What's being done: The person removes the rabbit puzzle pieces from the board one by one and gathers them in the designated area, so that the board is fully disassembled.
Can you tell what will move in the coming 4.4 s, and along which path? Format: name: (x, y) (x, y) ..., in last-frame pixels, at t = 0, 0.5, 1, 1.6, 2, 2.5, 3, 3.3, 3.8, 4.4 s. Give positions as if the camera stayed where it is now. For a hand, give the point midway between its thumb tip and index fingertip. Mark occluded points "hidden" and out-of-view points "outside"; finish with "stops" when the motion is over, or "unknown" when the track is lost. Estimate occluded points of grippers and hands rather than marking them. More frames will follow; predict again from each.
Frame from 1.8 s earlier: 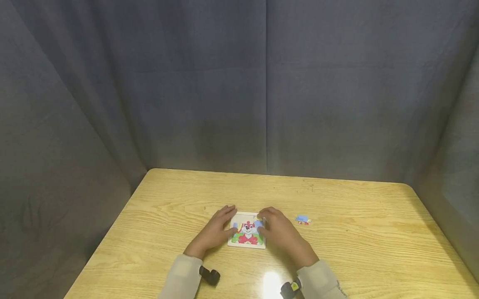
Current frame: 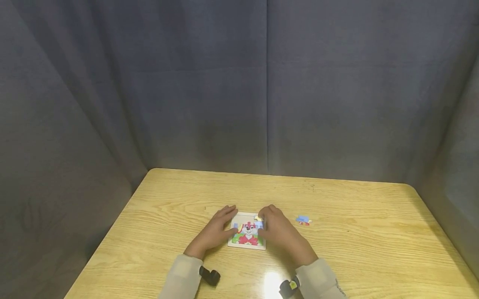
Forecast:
blue puzzle piece with pale yellow cloud: (258, 220) (259, 220) (258, 220) (259, 220) (259, 220) (260, 220) (267, 222) (282, 221) (315, 225) (336, 225)
right hand: (258, 220) (260, 217) (260, 216) (260, 216) (260, 216) (261, 215) (269, 216) (282, 214) (314, 218) (331, 221)

